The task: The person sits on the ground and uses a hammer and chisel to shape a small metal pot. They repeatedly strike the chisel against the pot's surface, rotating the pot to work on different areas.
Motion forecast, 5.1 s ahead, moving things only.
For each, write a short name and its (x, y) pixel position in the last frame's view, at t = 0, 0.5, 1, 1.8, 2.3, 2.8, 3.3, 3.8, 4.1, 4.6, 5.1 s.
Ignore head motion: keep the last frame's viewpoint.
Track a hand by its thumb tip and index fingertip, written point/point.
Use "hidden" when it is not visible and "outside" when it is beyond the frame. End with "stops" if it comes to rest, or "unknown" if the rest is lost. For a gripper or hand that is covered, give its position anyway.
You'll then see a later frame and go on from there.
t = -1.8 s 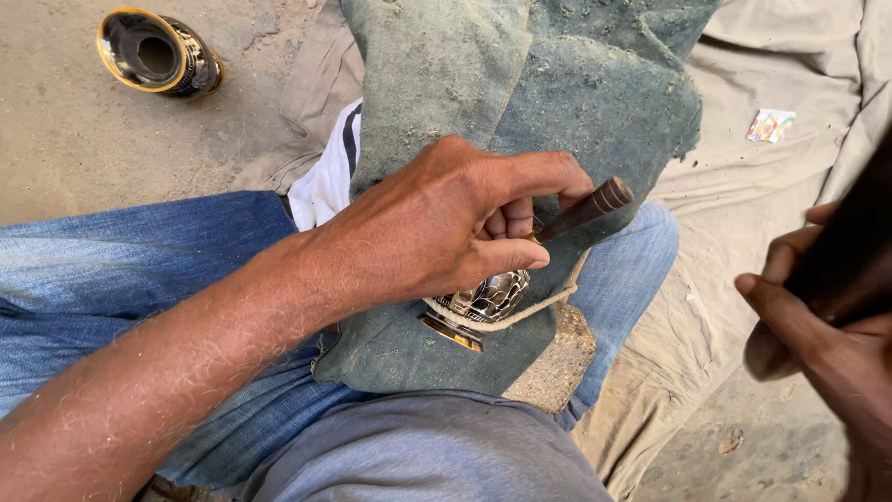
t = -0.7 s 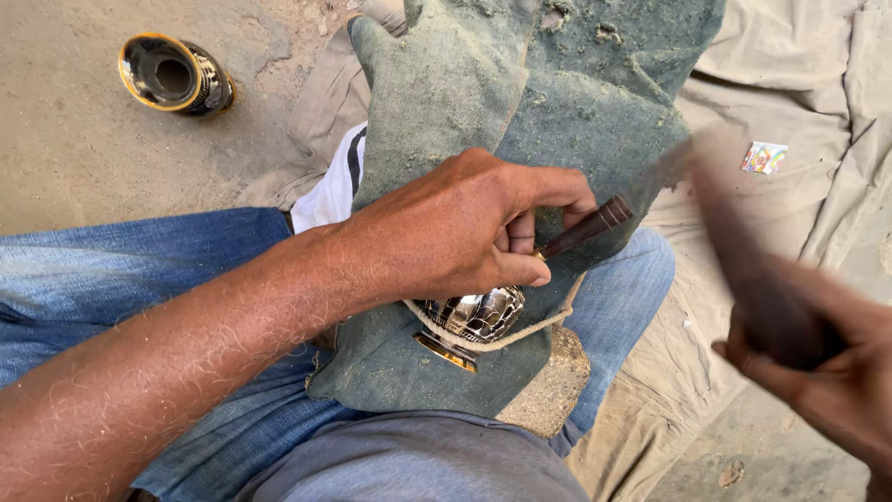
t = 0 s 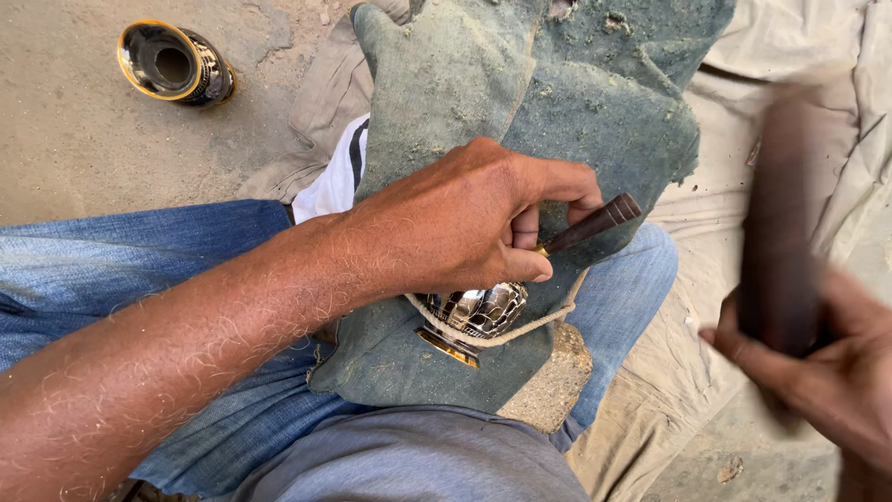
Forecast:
dark wooden mallet stick: (780, 244) (841, 225) (808, 239) (764, 251) (823, 236) (793, 245) (850, 336) (830, 215) (876, 233) (818, 239) (754, 271)
dark-handled chisel: (591, 224) (587, 219) (589, 222) (584, 217) (592, 225) (583, 212) (583, 195) (582, 214) (580, 206) (589, 214) (594, 225)
left hand: (542, 272)/(583, 221) (545, 271)/(585, 211) (549, 274)/(600, 207) (543, 267)/(588, 208) (551, 276)/(608, 208) (549, 264)/(569, 212) (547, 252)/(583, 189) (548, 264)/(571, 205) (549, 260)/(574, 202) (551, 264)/(591, 208) (551, 269)/(599, 214)
right hand: (700, 337)/(722, 277) (729, 317)/(765, 248) (723, 331)/(753, 251) (730, 323)/(760, 270) (746, 342)/(769, 287) (741, 319)/(762, 296) (782, 315)/(860, 264) (767, 304)/(796, 296) (772, 304)/(795, 321) (731, 333)/(760, 296) (739, 335)/(776, 284)

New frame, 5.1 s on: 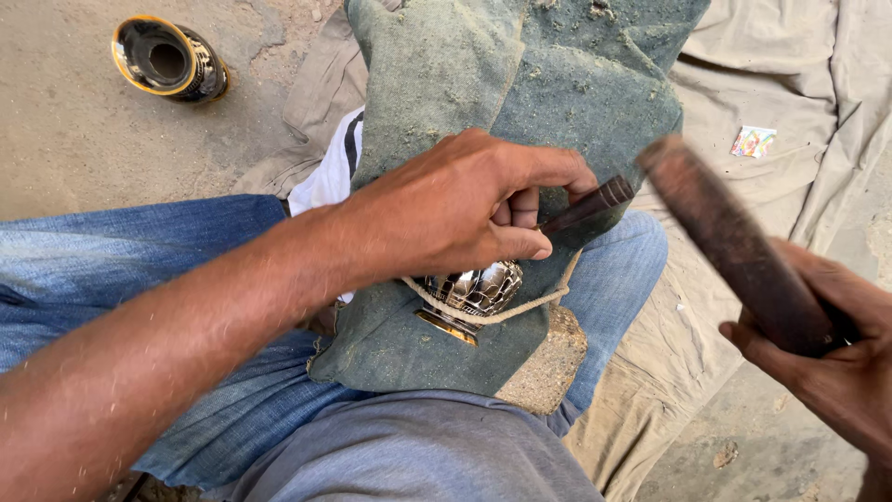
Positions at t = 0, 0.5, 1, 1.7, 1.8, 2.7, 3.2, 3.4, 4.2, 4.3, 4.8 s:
dark wooden mallet stick: (742, 254) (841, 189) (858, 246) (759, 242) (813, 239) (758, 216) (791, 198) (748, 191) (747, 217) (733, 206) (758, 219)
dark-handled chisel: (585, 208) (565, 191) (571, 202) (581, 214) (564, 218) (571, 223) stops
left hand: (545, 252)/(591, 197) (531, 249)/(564, 190) (534, 254)/(576, 193) (549, 268)/(580, 199) (540, 267)/(569, 199) (537, 268)/(572, 204) (535, 274)/(567, 214) (546, 270)/(581, 204) (541, 275)/(575, 214) (541, 277)/(581, 220) (540, 273)/(581, 208)
right hand: (729, 317)/(762, 265) (758, 280)/(780, 298) (782, 278)/(797, 293) (704, 288)/(744, 240) (731, 307)/(792, 255) (711, 296)/(722, 255) (689, 292)/(720, 244) (686, 294)/(703, 249) (679, 292)/(699, 238) (686, 289)/(713, 235) (710, 304)/(731, 280)

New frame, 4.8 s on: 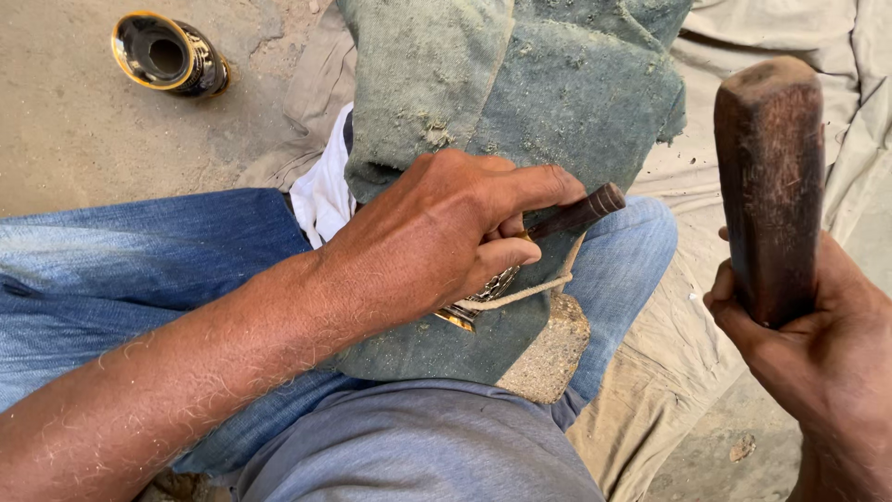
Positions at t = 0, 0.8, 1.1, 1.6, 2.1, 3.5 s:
dark wooden mallet stick: (771, 202) (825, 208) (827, 210) (830, 252) (726, 237) (774, 203)
right hand: (721, 292)/(743, 266) (715, 296)/(754, 248) (719, 296)/(747, 250) (721, 296)/(762, 253) (722, 297)/(758, 251) (738, 290)/(778, 246)

